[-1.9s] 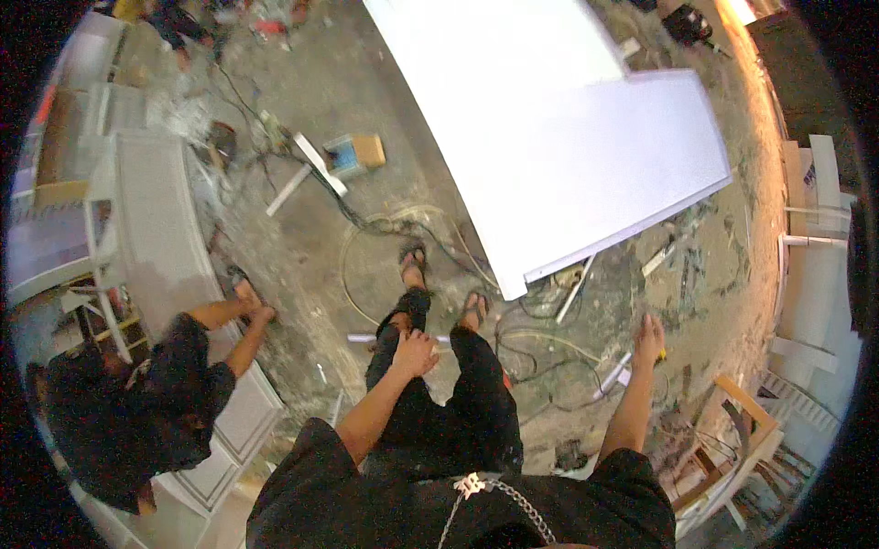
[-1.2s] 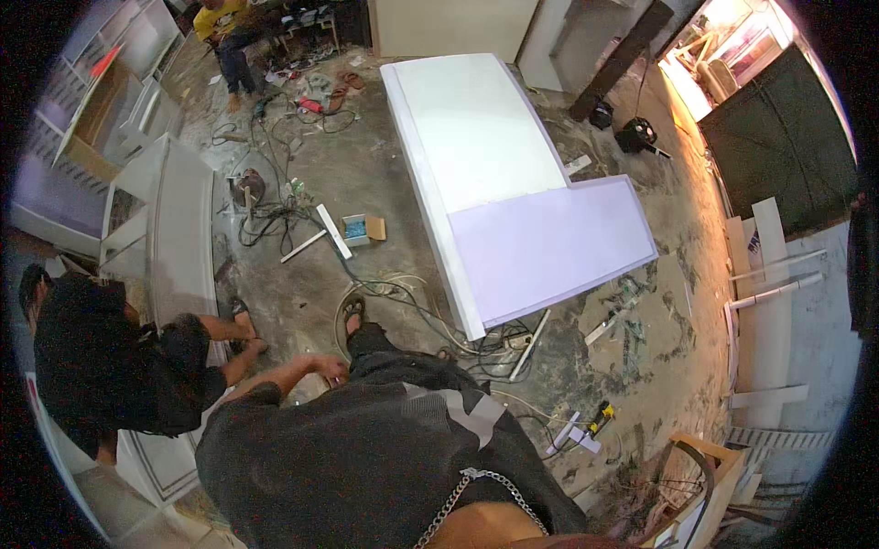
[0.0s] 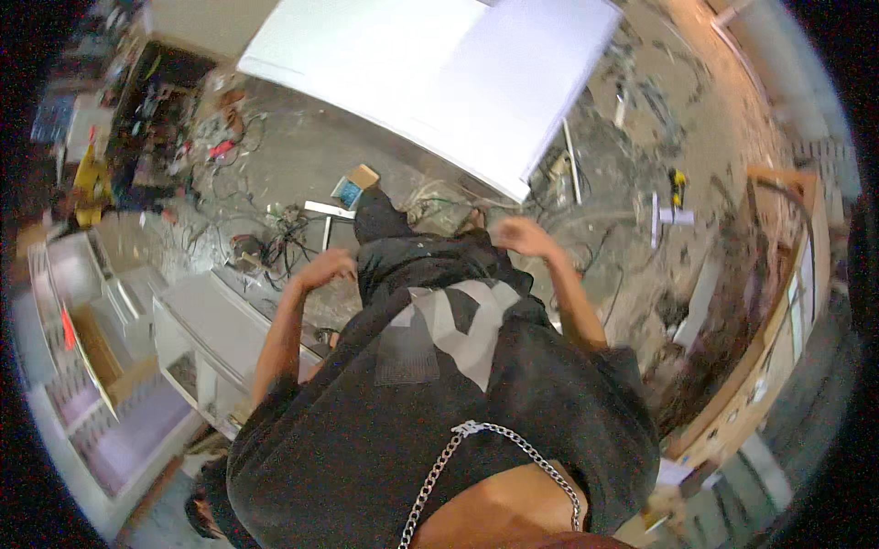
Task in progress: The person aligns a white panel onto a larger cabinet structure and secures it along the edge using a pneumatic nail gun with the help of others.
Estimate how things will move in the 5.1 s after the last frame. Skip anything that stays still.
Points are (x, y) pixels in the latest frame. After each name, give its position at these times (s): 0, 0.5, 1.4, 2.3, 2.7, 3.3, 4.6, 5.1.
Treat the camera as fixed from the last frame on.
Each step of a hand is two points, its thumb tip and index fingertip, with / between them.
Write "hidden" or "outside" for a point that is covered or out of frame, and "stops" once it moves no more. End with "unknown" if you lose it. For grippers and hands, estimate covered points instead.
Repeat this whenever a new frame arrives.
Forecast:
long white PVC strip: (376, 114) (376, 114) (371, 134) (361, 131) (359, 130) (362, 140) stops
left hand: (349, 267)/(356, 270) (337, 202)/(347, 198) (365, 153)/(377, 158) (353, 133)/(359, 123) (347, 124)/(355, 117) (324, 122)/(333, 118) (330, 115)/(328, 126) (331, 113)/(333, 125)
right hand: (497, 243)/(493, 230) (409, 228)/(403, 220) (544, 212)/(534, 215) (560, 229)/(553, 234) (551, 217)/(547, 223) (532, 212)/(528, 207) (539, 217)/(531, 218) (533, 202)/(526, 216)

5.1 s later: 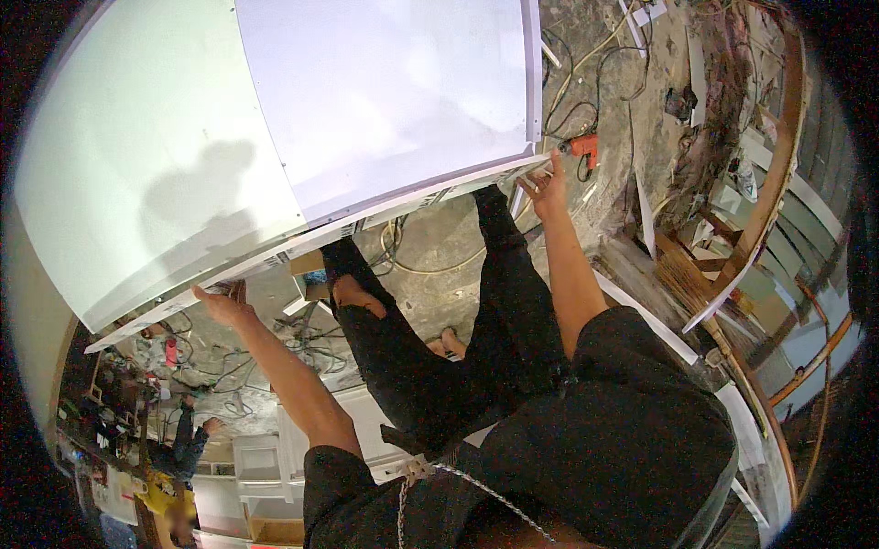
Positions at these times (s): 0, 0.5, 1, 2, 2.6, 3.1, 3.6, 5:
left hand: (191, 285)/(206, 275) (198, 293)/(206, 283) (201, 279)/(224, 276) (204, 278)/(231, 281) (205, 275)/(232, 278) (218, 272)/(236, 272) (217, 264)/(245, 271) (205, 262)/(235, 269)
right hand: (555, 152)/(540, 161) (561, 158)/(546, 163) (557, 153)/(550, 163) (555, 149)/(545, 163) (555, 149)/(547, 158) (556, 150)/(561, 149) (566, 149)/(559, 150) (558, 148)/(570, 152)

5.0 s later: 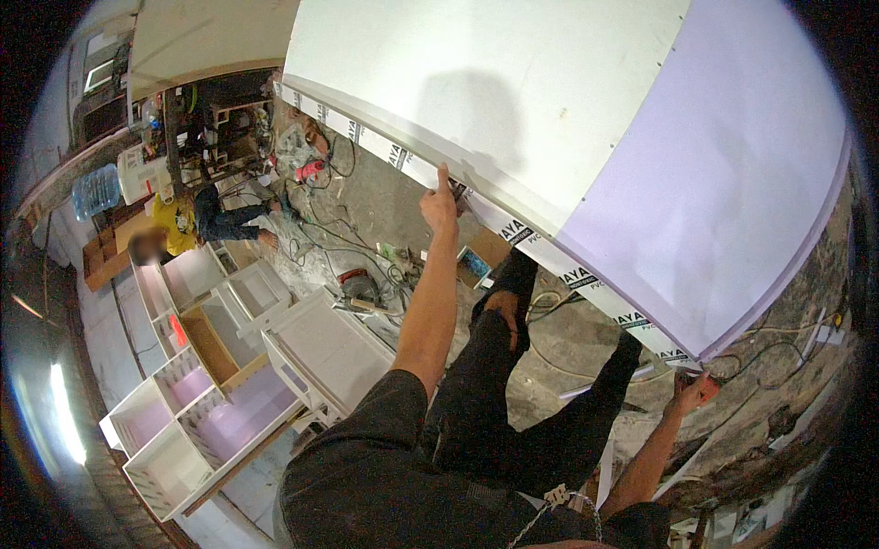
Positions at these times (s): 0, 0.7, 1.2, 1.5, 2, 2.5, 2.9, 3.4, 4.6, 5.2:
long white PVC strip: (477, 206) (490, 216) (490, 217) (492, 221) (494, 228) (485, 220) (473, 203) (481, 217) (625, 338) (572, 288)
left hand: (444, 165)/(453, 194) (440, 165)/(439, 187) (431, 162)/(436, 184) (433, 162)/(436, 189) (435, 166)/(435, 194) (433, 172)/(434, 195) (446, 192)/(438, 185) (446, 197)/(443, 194) (636, 330)/(638, 325) (626, 328)/(623, 332)
right hand: (707, 368)/(708, 378) (697, 372)/(680, 374) (698, 370)/(681, 371) (701, 370)/(680, 375) (699, 370)/(679, 374) (695, 370)/(683, 370) (689, 365)/(681, 361) (684, 373)/(676, 372) (670, 373)/(672, 370) (663, 374)/(665, 371)

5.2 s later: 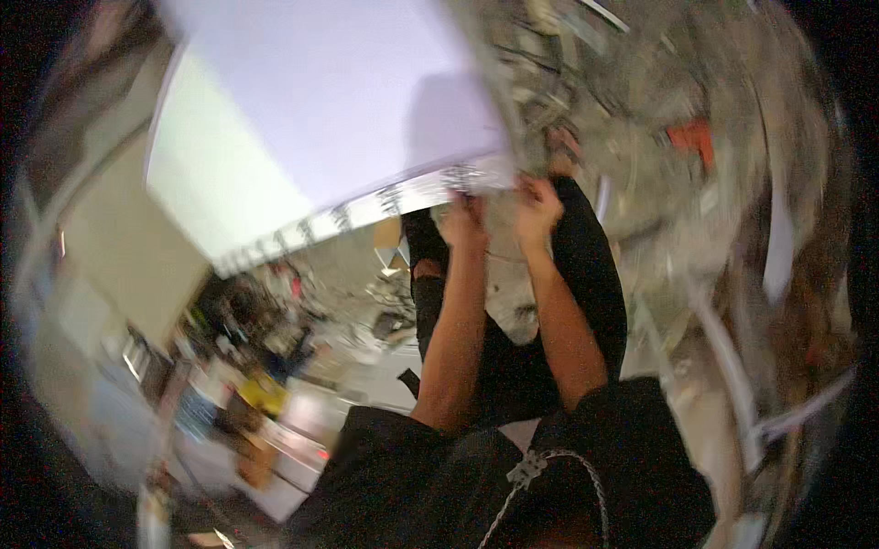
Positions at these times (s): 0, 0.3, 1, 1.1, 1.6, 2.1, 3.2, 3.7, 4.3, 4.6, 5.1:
long white PVC strip: (310, 231) (276, 244) (264, 268) (260, 259) (264, 261) (260, 252) (311, 230) (301, 232) (326, 228) (303, 231) (280, 245)
left hand: (454, 184)/(468, 186) (484, 173)/(500, 168) (502, 173)/(513, 157) (511, 159)/(524, 146) (513, 164)/(528, 158) (496, 179)/(494, 172) (433, 170)/(465, 174) (437, 171)/(462, 179) (465, 190)/(496, 191) (476, 184)/(504, 187) (466, 174)/(480, 164)
right hand: (520, 181)/(522, 176) (541, 164)/(553, 156) (550, 144)/(566, 131) (546, 117)/(563, 110) (542, 130)/(562, 129) (562, 143)/(568, 133) (485, 176)/(490, 172) (483, 178)/(493, 166) (509, 192)/(516, 187) (502, 176)/(516, 180) (484, 164)/(503, 157)

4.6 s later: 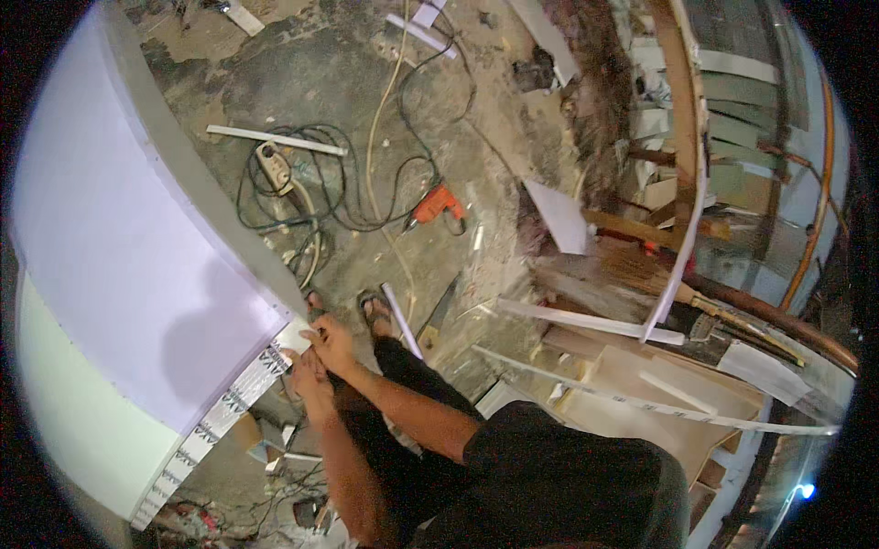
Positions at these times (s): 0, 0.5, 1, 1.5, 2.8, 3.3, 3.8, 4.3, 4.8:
long white PVC strip: (188, 456) (179, 476) (213, 493) (213, 493) (213, 493) (213, 493) (213, 493) (213, 493) (247, 487)
yellow pneumatic nail gun: outside outside outside outside outside outside (555, 77) (460, 201) (391, 248)
left hand: (289, 350)/(311, 340) (277, 346)/(283, 333) (430, 355)/(417, 349) (637, 185)/(618, 205) outside (604, 80)/(585, 82) (417, 345)/(404, 365) (376, 339)/(365, 368) (355, 344)/(352, 369)
right hand: (303, 331)/(315, 328) (286, 331)/(296, 317) (516, 331)/(520, 317) (603, 269)/(602, 274) outside (572, 13)/(562, 4) (566, 117)/(554, 102) (493, 250)/(481, 235) (469, 293)/(445, 291)

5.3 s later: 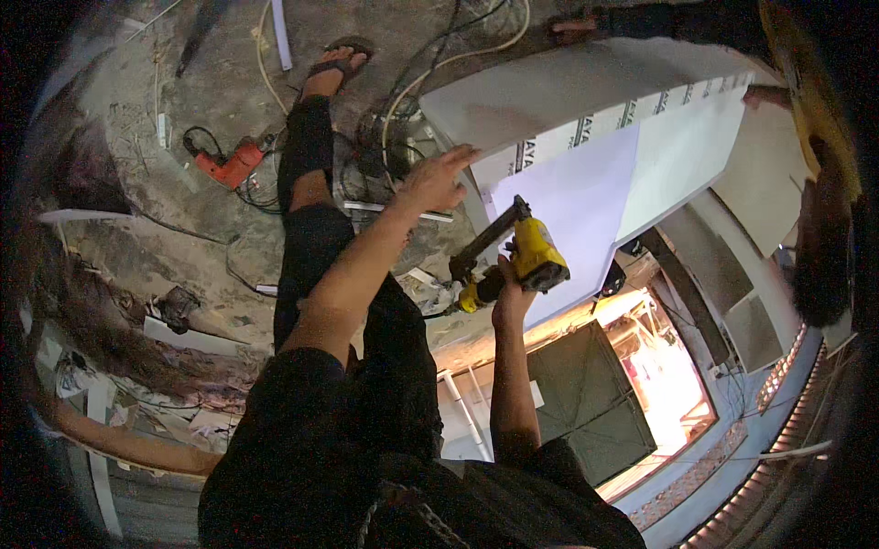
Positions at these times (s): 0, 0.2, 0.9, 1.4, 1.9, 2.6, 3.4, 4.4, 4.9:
yellow pneumatic nail gun: (526, 257) (521, 249) (516, 235) (509, 230) (508, 225) (523, 235) (522, 248) (516, 257) (522, 256)
left hand: (462, 191)/(479, 152) (471, 166)/(482, 145) (476, 166)/(489, 150) (476, 165)/(487, 150) (477, 169)/(487, 154) (466, 185)/(473, 164) (460, 186)/(472, 162) (480, 188)/(469, 169) (491, 173)/(482, 153)
right hand: (500, 262)/(514, 250) (501, 254)/(518, 240) (501, 234)/(513, 221) (494, 229)/(503, 218) (490, 228)/(501, 213) (495, 235)/(507, 219) (492, 253)/(514, 234) (485, 269)/(496, 253) (491, 265)/(501, 247)

